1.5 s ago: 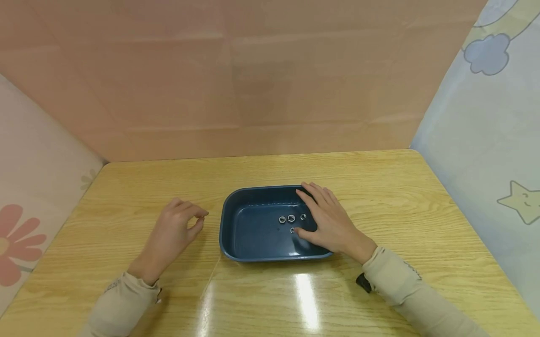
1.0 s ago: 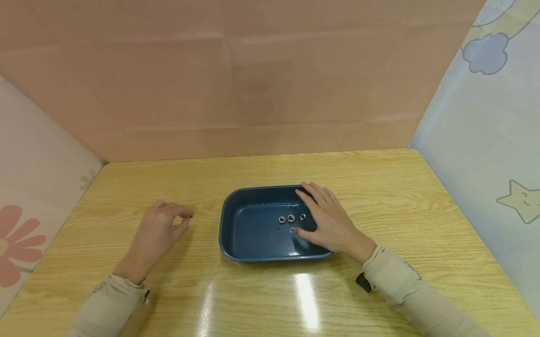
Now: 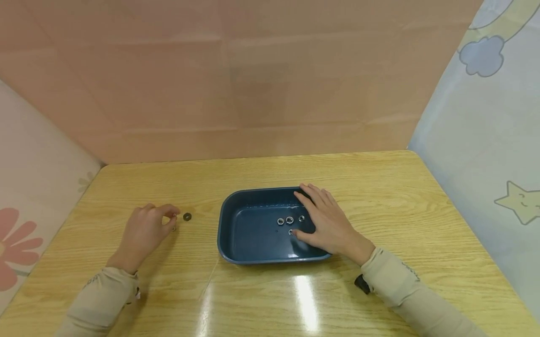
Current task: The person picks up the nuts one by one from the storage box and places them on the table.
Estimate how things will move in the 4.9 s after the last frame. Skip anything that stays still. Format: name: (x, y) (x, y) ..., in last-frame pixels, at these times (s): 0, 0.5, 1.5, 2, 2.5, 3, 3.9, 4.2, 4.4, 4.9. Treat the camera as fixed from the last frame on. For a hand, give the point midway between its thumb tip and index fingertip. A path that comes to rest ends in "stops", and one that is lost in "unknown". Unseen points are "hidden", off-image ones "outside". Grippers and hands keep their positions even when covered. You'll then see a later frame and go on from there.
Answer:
left hand: (176, 218) (177, 218) (178, 221) (178, 222) (179, 225) (181, 218) (221, 204) (233, 205) (241, 207) (257, 209)

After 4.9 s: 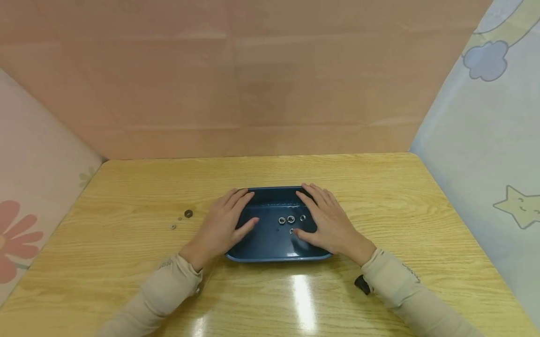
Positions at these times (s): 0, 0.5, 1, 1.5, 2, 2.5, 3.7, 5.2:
large silver hex nut: (282, 221) (282, 221) (282, 221) (282, 221) (282, 221) (282, 221) (279, 223) (293, 221)

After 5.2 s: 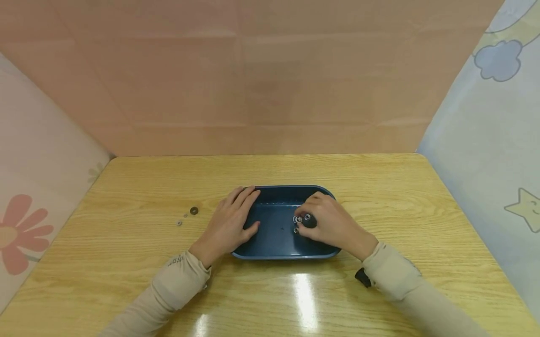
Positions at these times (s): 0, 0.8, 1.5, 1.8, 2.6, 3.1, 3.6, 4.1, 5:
large silver hex nut: (299, 220) (316, 217) (346, 209) (356, 208) (362, 210) stops
right hand: (301, 224) (320, 222) (352, 213) (363, 212) (368, 213) (367, 215) (365, 216) (366, 217) (355, 208)

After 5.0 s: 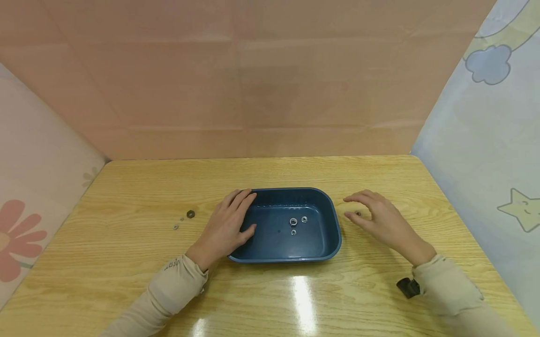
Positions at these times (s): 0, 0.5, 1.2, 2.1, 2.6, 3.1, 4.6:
right hand: (351, 209) (342, 210) (321, 215) (308, 218) (302, 220) (305, 222) (306, 227)

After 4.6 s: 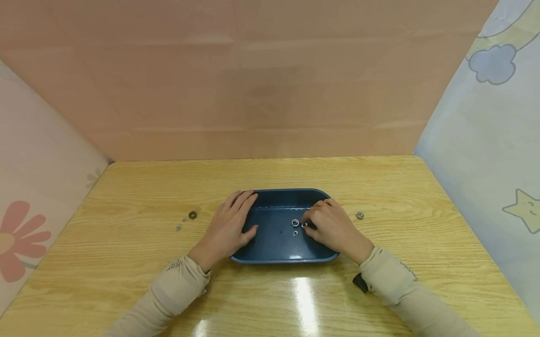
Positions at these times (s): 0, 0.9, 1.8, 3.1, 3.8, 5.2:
medium silver hex nut: (304, 224) (301, 222) (321, 212) (358, 209) (368, 210) (374, 216)
right hand: (308, 228) (305, 226) (325, 215) (363, 211) (373, 213) (380, 219)

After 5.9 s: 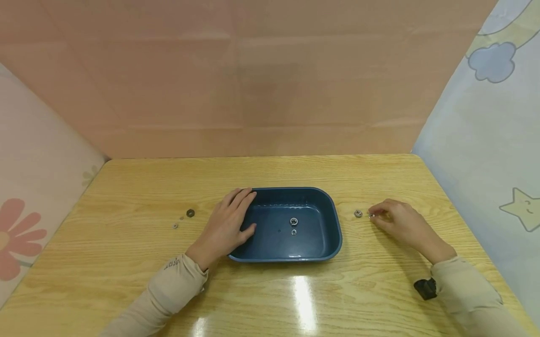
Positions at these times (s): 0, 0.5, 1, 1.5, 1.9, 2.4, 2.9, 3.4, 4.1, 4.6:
right hand: (377, 218) (374, 215) (364, 215) (351, 217) (341, 221) (318, 226) (307, 230) (299, 231) (292, 232) (293, 237)

